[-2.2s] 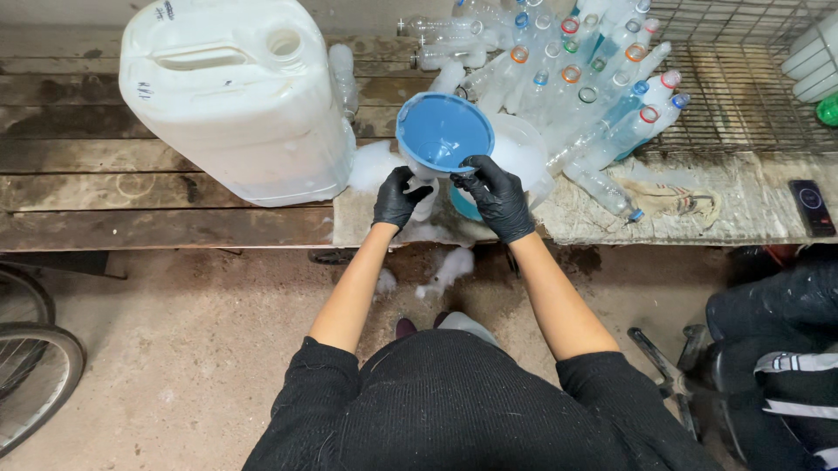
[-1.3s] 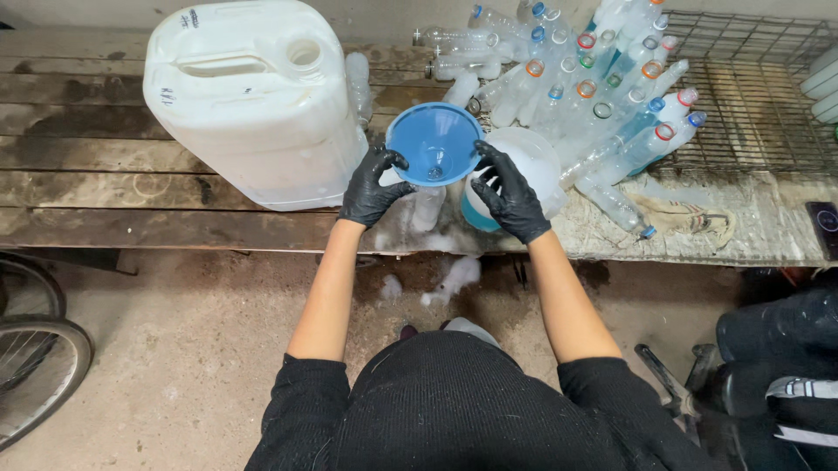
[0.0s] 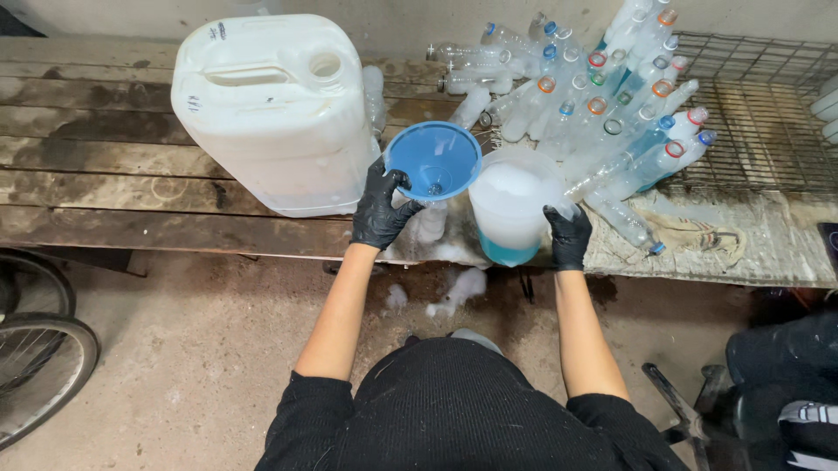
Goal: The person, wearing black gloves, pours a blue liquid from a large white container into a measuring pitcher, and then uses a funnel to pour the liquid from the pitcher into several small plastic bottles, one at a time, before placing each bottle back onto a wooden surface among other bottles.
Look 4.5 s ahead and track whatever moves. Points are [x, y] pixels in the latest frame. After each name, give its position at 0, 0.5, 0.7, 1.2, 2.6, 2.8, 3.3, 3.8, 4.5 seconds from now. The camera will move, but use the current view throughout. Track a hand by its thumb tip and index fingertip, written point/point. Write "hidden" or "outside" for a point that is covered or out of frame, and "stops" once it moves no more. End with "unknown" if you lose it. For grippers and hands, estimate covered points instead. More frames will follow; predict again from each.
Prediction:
blue plastic funnel: [433, 161] [437, 165] [443, 166] stops
translucent measuring pitcher: [516, 201] [571, 183] [581, 164] [582, 167] [582, 162] [580, 163] [577, 161] [571, 161] [544, 174]
left hand: [426, 196]/[408, 184] [429, 204]/[412, 190] [434, 206]/[416, 189] [447, 209]/[428, 189] [446, 206]/[426, 192] [447, 206]/[428, 187] [445, 205]/[427, 190] [446, 202]/[428, 189] [443, 201]/[425, 183]
right hand: [538, 202]/[556, 200] [604, 183]/[637, 171] [633, 162]/[659, 141] [606, 144]/[638, 123] [590, 141]/[626, 113] [589, 141]/[625, 115] [584, 144]/[620, 116] [595, 139]/[617, 117] [582, 154]/[595, 157]

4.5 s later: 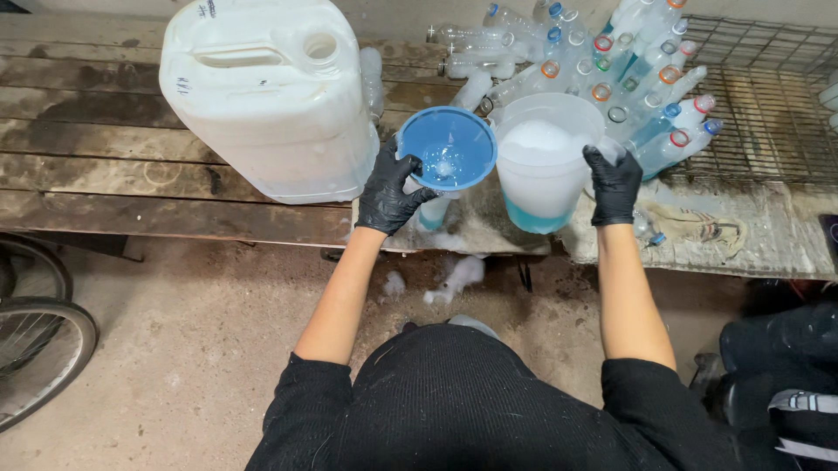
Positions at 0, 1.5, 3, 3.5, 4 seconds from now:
blue plastic funnel: [446, 149] [445, 148] [413, 182] [402, 184] [402, 184]
translucent measuring pitcher: [546, 160] [524, 170] stops
small clear plastic bottle: [433, 213] [432, 213] [454, 205] [532, 238] [658, 266]
left hand: [442, 187]/[423, 168] [440, 184]/[422, 164] [411, 197]/[403, 187] [499, 217]/[495, 224] [599, 248]/[591, 253]
right hand: [585, 139]/[599, 143] [427, 195]/[447, 167] [446, 204]/[459, 184] [522, 236]/[545, 219] [631, 257]/[658, 244]

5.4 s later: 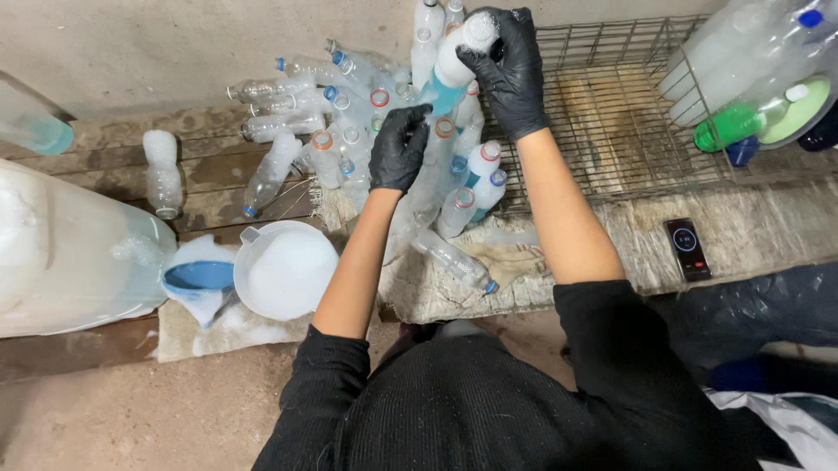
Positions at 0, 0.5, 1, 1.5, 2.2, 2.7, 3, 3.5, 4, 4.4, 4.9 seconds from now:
small clear plastic bottle: [457, 65] [444, 20] [437, 57] [431, 64] stops
small clear plastic bottle: hidden hidden hidden hidden [420, 87] [426, 92] [420, 138] [415, 231] [413, 332] [369, 378] [282, 383]
left hand: [422, 126]/[427, 107] [430, 88]/[427, 58] [408, 107]/[419, 89] [420, 99]/[423, 82] [431, 49]/[422, 60] [422, 85]/[431, 45] [417, 136]/[421, 100] [410, 253]/[391, 215] [431, 361]/[396, 315] [396, 398]/[353, 367] [302, 399]/[257, 370]
right hand: [459, 47]/[475, 19] [444, 3]/outside [432, 47]/[438, 22] [437, 76]/[439, 54] [440, 73]/[441, 46] [434, 111]/[443, 48] [416, 161]/[435, 98] [406, 247]/[422, 199] [409, 336]/[412, 299] [370, 391]/[368, 345] [291, 398]/[277, 352]

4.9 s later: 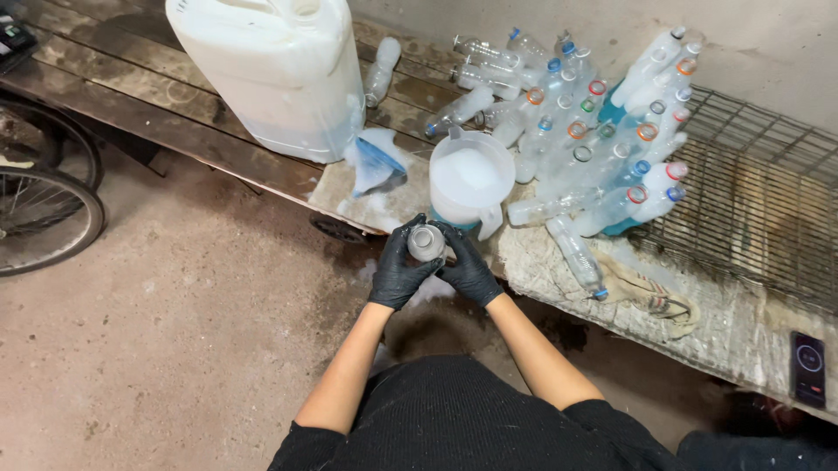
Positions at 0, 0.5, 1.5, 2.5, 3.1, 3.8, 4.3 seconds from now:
blue plastic funnel: [376, 165] [376, 165] [420, 80] [392, 126] [382, 126] stops
translucent measuring pitcher: [470, 179] [470, 179] [470, 179] [470, 179] [470, 179] [472, 182] [495, 176]
small clear plastic bottle: [426, 243] [361, 203] [402, 169] [376, 172] stops
left hand: [442, 260]/[422, 218] [373, 218]/[362, 179] [407, 182]/[405, 147] [379, 158]/[360, 109] [380, 156]/[357, 134] [380, 155]/[357, 139] [378, 160]/[356, 146]
right hand: [421, 261]/[431, 221] [385, 187]/[394, 158] [433, 122]/[430, 113] [417, 159]/[407, 150] [494, 202]/[518, 192] [481, 210]/[489, 214] [534, 196]/[545, 191]

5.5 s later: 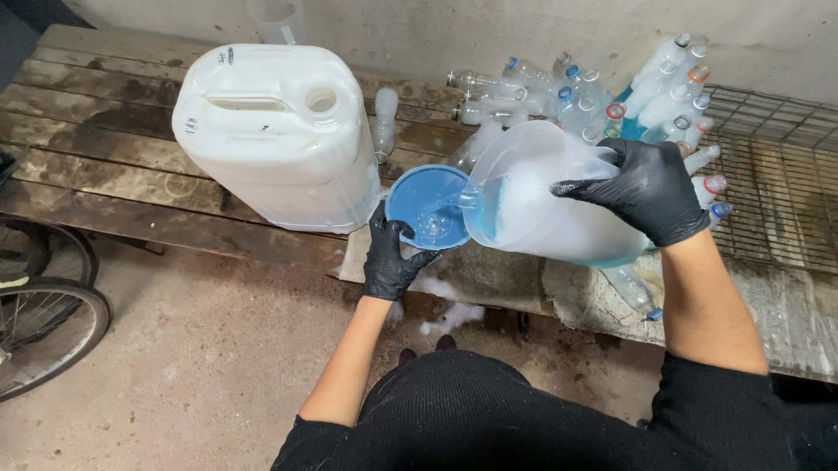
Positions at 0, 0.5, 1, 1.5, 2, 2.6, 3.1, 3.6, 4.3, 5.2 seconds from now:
blue plastic funnel: [431, 207] [431, 209] [434, 211] [436, 212] [437, 210] [435, 210] [441, 210] [440, 210] [435, 208] [403, 190]
translucent measuring pitcher: [557, 196] [554, 197] [553, 201] [557, 201] [559, 202] [554, 201] [545, 193] [510, 192] [515, 219] [515, 219]
left hand: [438, 247]/[410, 234] [439, 250]/[411, 237] [441, 255]/[415, 239] [442, 253]/[418, 237] [442, 254]/[417, 237] [440, 253]/[416, 236] [444, 251]/[415, 235] [445, 252]/[415, 237] [440, 247]/[412, 230] [408, 232]/[376, 220]
right hand: [560, 190]/[591, 158] [556, 192]/[590, 160] [555, 188]/[585, 159] [558, 191]/[589, 163] [559, 192]/[593, 172] [571, 183]/[595, 167] [588, 173]/[598, 171] [530, 192]/[535, 205] [524, 243]/[551, 235] [421, 240]/[433, 221]

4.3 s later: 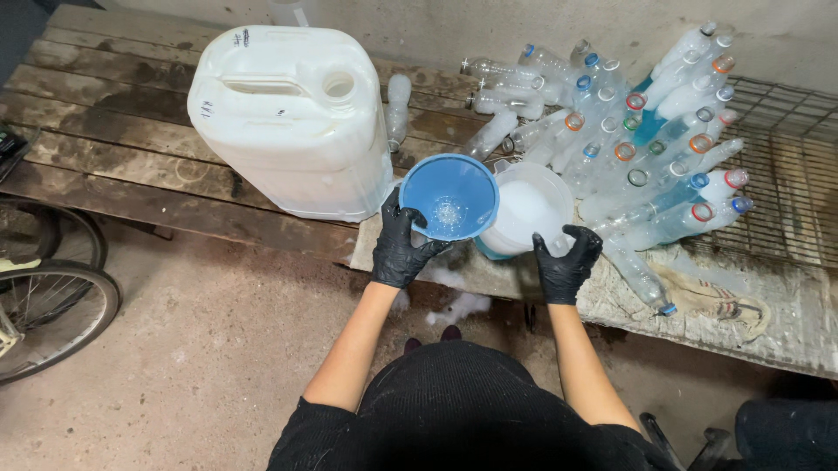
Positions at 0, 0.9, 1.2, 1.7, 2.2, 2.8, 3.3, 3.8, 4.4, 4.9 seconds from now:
blue plastic funnel: [448, 198] [417, 178] [411, 195] [437, 217] stops
small clear plastic bottle: hidden [437, 237] [446, 237] [467, 248] [537, 276] [715, 229] outside [835, 85] [689, 121] [682, 124]
small clear plastic bottle: hidden hidden hidden hidden hidden hidden [697, 128] [691, 118] [741, 71] [730, 73]
left hand: [453, 237]/[425, 219] [421, 221]/[389, 209] [419, 221]/[393, 216] [432, 229]/[419, 204] [521, 279]/[519, 226] [686, 210]/[702, 162] [702, 128]/[725, 97] [681, 116]/[707, 89] [711, 77]/[750, 39] [698, 82]/[737, 45]
right hand: [536, 235]/[565, 228] [431, 230]/[445, 211] [445, 244]/[455, 218] [462, 253]/[479, 232] [532, 274]/[562, 251] [716, 215]/[755, 201] outside outside [686, 117]/[706, 92] [680, 125]/[695, 104]

